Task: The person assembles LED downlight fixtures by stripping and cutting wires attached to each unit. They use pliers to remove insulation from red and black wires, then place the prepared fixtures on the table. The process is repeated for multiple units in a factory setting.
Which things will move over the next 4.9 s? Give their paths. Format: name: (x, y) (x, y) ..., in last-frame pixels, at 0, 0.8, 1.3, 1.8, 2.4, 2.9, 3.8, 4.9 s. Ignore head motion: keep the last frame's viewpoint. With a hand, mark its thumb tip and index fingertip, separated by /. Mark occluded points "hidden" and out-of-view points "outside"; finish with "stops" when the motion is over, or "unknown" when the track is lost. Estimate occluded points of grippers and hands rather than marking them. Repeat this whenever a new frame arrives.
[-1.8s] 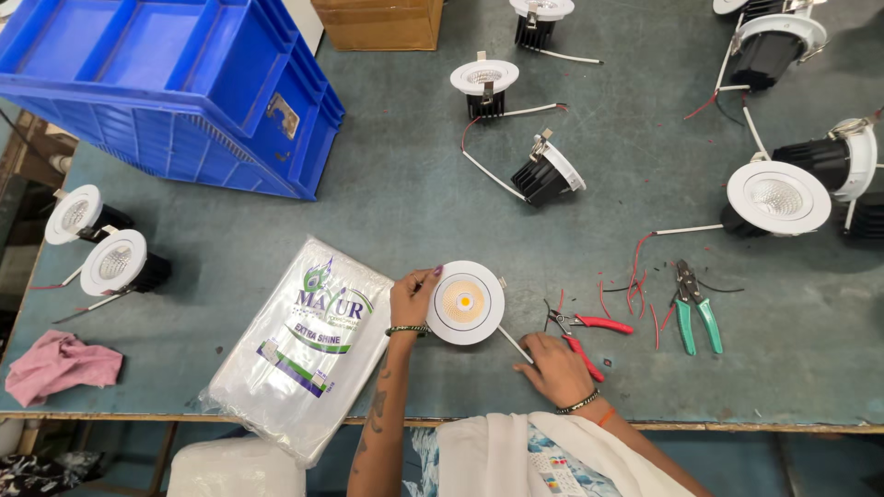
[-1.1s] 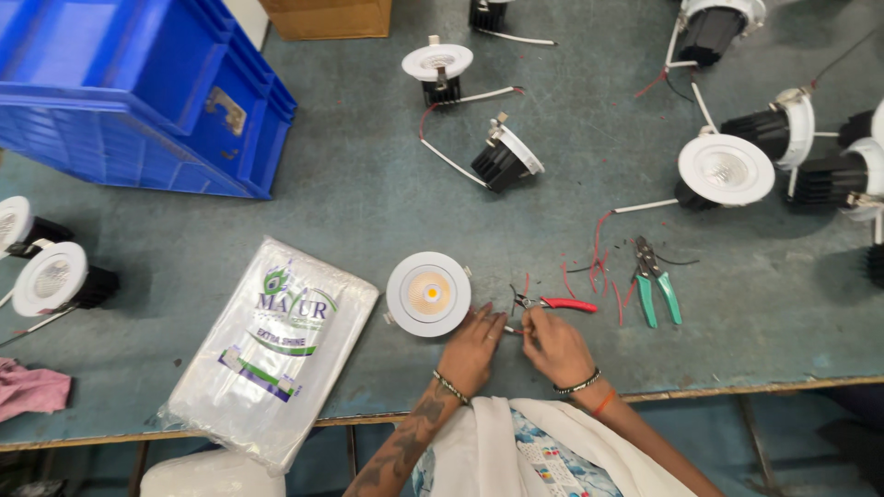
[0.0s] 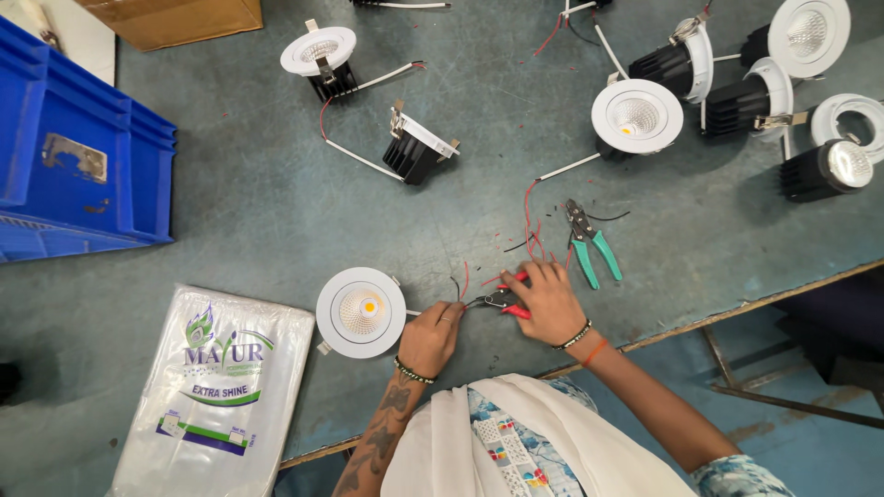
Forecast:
red-handled wire cutters: (506, 298) (495, 302) (494, 302) (531, 275) (534, 285) stops
green-handled wire strippers: (590, 243) (590, 243) (590, 243) (590, 243) (592, 238) (587, 240) (467, 293) (470, 297)
left hand: (458, 317)/(461, 306) (450, 305)/(460, 299) (448, 303)/(458, 295) (445, 299)/(449, 274) (448, 293)/(449, 285) (443, 298)/(442, 292) (428, 295)/(432, 286) (429, 295)/(432, 289)
right hand: (518, 311)/(503, 274) (487, 314)/(492, 287) (487, 311)/(490, 288) (512, 291)/(532, 262) (582, 265)/(601, 251) (577, 251)/(570, 249) (503, 316)/(470, 287) (474, 315)/(487, 296)

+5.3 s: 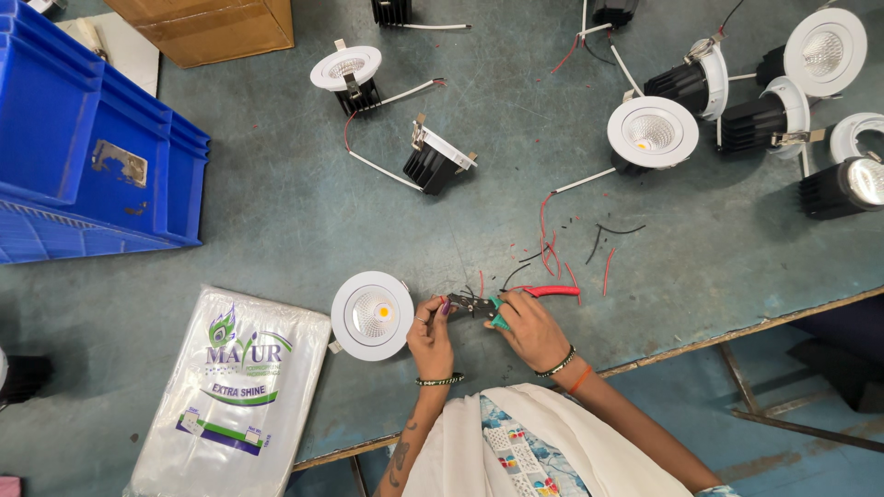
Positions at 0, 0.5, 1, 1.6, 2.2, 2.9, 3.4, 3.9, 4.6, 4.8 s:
white and black LED downlight: (373, 315) (373, 315) (373, 315) (373, 315) (373, 315) (373, 315) (386, 316) (488, 165) outside outside
green-handled wire strippers: (483, 308) (510, 284) (487, 304) (487, 306) (487, 310) (576, 249) (579, 248) (580, 244) (571, 263) (574, 259)
left hand: (443, 307)/(448, 301) (447, 308)/(449, 297) (447, 311)/(449, 297) (449, 310)/(451, 299) (448, 309)/(451, 299) (408, 324)/(400, 305) (374, 330)/(386, 330) (455, 161)/(458, 153) outside outside
right hand: (488, 328)/(500, 310) (513, 303)/(513, 287) (513, 330)/(494, 300) (503, 321)/(498, 303) (491, 331)/(503, 315) (573, 267)/(584, 256) (582, 268)/(590, 250) (579, 266)/(585, 249) (572, 291)/(579, 272) (569, 284)/(581, 269)

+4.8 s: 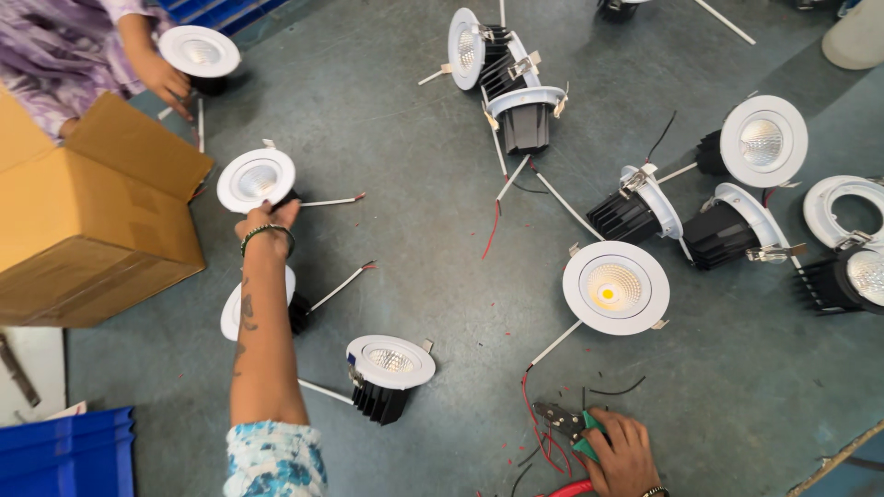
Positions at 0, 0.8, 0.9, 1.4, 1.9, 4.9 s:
white and black LED downlight: (388, 376) (388, 376) (388, 376) (388, 376) (396, 447) hidden
white and black LED downlight: (262, 305) (229, 273) (205, 257) (216, 252) stops
green-handled wire strippers: (576, 428) (573, 422) (574, 429) (567, 410) (566, 399) hidden
left hand: (265, 200)/(269, 198) (260, 283)/(235, 270) (238, 266)/(214, 250) (368, 323)/(341, 309) (389, 430)/(374, 399) unknown

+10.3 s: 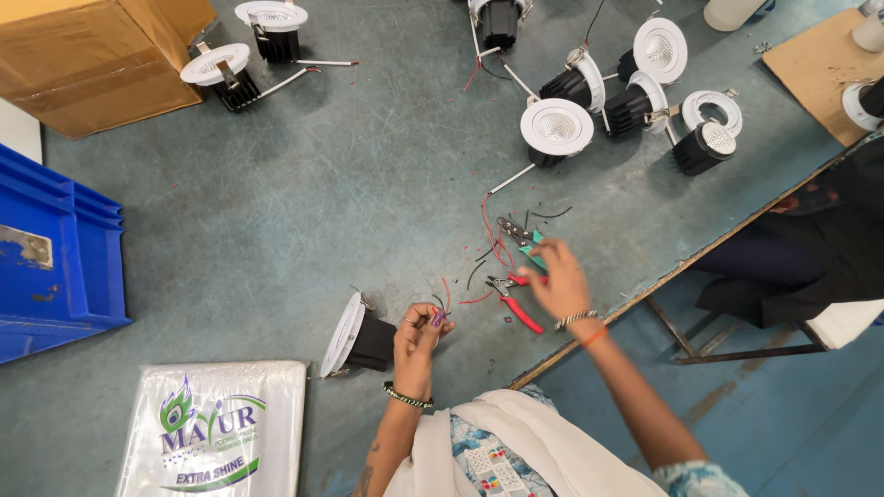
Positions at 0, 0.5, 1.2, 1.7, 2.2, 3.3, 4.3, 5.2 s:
green-handled wire strippers: (529, 244) (525, 242) (477, 297) (460, 315) (455, 315) (458, 318) (472, 313) (477, 316)
left hand: (437, 318)/(440, 318) (427, 317)/(428, 317) (417, 312)/(418, 311) (417, 311)/(418, 309) (415, 309)/(418, 304) (415, 309)/(418, 307) (432, 315)/(433, 306) (433, 316)/(435, 306)
right hand: (521, 268)/(533, 253) (536, 261)/(544, 249) (478, 318)/(471, 296) (467, 337)/(454, 310) (471, 343)/(452, 314) (455, 338)/(468, 321) (507, 337)/(475, 304) (480, 338)/(495, 319)

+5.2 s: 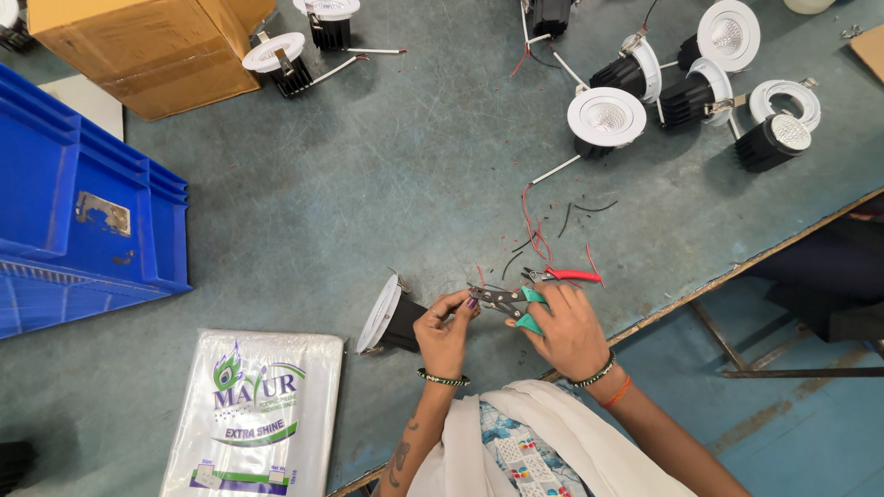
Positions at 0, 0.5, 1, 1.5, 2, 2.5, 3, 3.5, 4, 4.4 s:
white and black LED downlight: (391, 316) (391, 316) (391, 316) (391, 316) (398, 331) (428, 284) (338, 78) stops
white and black LED downlight: (605, 120) (605, 120) (605, 120) (605, 120) (605, 120) (605, 120) (605, 120) (605, 120) (611, 118) (473, 161)
green-handled wire strippers: (514, 305) (516, 307) (572, 256) (614, 247) (608, 247) (604, 245) (604, 250) (603, 253) (628, 239) (633, 253)
left hand: (469, 301)/(471, 292) (470, 300)/(472, 291) (462, 301)/(463, 289) (350, 330)/(331, 322) (378, 327)/(381, 337) (400, 286)/(399, 288) (345, 90)/(332, 88) (511, 126)/(516, 136) (587, 133)/(586, 134) (460, 183)/(471, 180)
right hand: (514, 327)/(532, 309) (515, 326)/(533, 310) (568, 270)/(576, 268) (609, 267)/(622, 251) (603, 264)/(614, 252) (597, 255)/(608, 245) (598, 249)/(611, 244) (599, 272)/(612, 252) (616, 261)/(639, 243) (505, 261)/(508, 248)

